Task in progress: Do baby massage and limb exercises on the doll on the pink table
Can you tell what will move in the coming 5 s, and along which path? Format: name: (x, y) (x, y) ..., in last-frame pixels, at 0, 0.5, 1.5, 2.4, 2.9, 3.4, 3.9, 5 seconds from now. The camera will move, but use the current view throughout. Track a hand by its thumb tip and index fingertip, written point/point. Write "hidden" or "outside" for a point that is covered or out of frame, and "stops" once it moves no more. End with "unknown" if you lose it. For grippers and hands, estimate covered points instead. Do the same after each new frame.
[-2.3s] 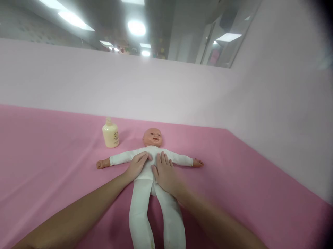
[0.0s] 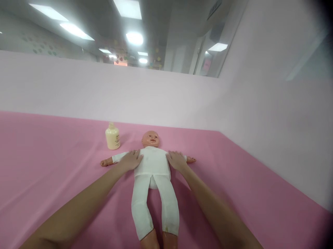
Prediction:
left hand: (142, 155)/(140, 150) (122, 163)/(120, 158) (133, 139)/(130, 136) (138, 154)/(146, 147) (140, 153)/(145, 144) (141, 150)/(136, 138) (139, 149)/(135, 137) (134, 143)/(128, 139)
right hand: (167, 154)/(168, 153) (181, 151)/(185, 156) (177, 145)/(183, 141) (167, 156)/(160, 149) unknown

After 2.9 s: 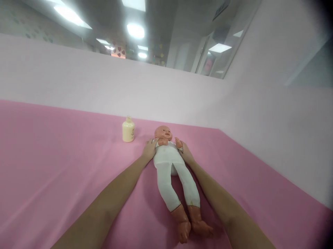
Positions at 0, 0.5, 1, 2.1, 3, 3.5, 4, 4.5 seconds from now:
left hand: (155, 146)/(158, 138) (156, 143)/(150, 132) (154, 142)/(149, 132) (150, 137)/(143, 133) (154, 141)/(150, 136) (147, 137)/(141, 129) (156, 143)/(156, 136) (147, 136)/(139, 128)

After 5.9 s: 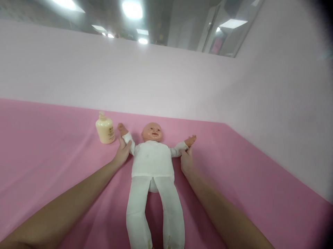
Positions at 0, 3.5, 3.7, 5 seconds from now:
left hand: (131, 140)/(124, 130) (128, 142)/(123, 136) (135, 145)/(132, 135) (132, 141)/(132, 133)
right hand: (179, 149)/(186, 137) (181, 147)/(192, 138) (176, 148)/(179, 137) (174, 150)/(175, 139)

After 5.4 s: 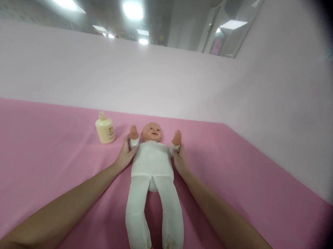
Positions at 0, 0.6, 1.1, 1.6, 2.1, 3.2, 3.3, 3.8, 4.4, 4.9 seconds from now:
left hand: (138, 145)/(133, 135) (132, 142)/(125, 137) (141, 151)/(145, 141) (127, 140)/(124, 139) (140, 148)/(140, 141) (132, 141)/(132, 134) (139, 145)/(140, 137) unknown
right hand: (174, 149)/(176, 139) (176, 147)/(186, 138) (170, 153)/(166, 141) unknown

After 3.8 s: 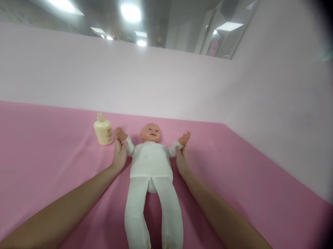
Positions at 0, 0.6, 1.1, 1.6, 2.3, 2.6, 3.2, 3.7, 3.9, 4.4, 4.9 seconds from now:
right hand: (177, 146)/(184, 137) (175, 145)/(176, 138) (164, 153)/(166, 140) (164, 153)/(165, 140) stops

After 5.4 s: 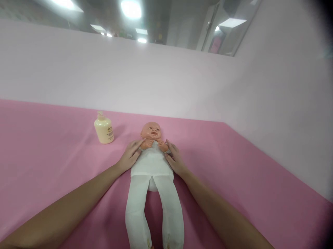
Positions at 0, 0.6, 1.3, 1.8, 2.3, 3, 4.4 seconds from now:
left hand: (140, 148)/(145, 138) (141, 148)/(145, 138) (126, 139)/(128, 133) (117, 138)/(116, 136) (127, 140)/(118, 131) (136, 150)/(143, 138) unknown
right hand: (166, 154)/(166, 139) (167, 154)/(165, 140) (178, 145)/(181, 135) (187, 145)/(188, 138) (184, 144)/(186, 136) (169, 153)/(164, 142) unknown

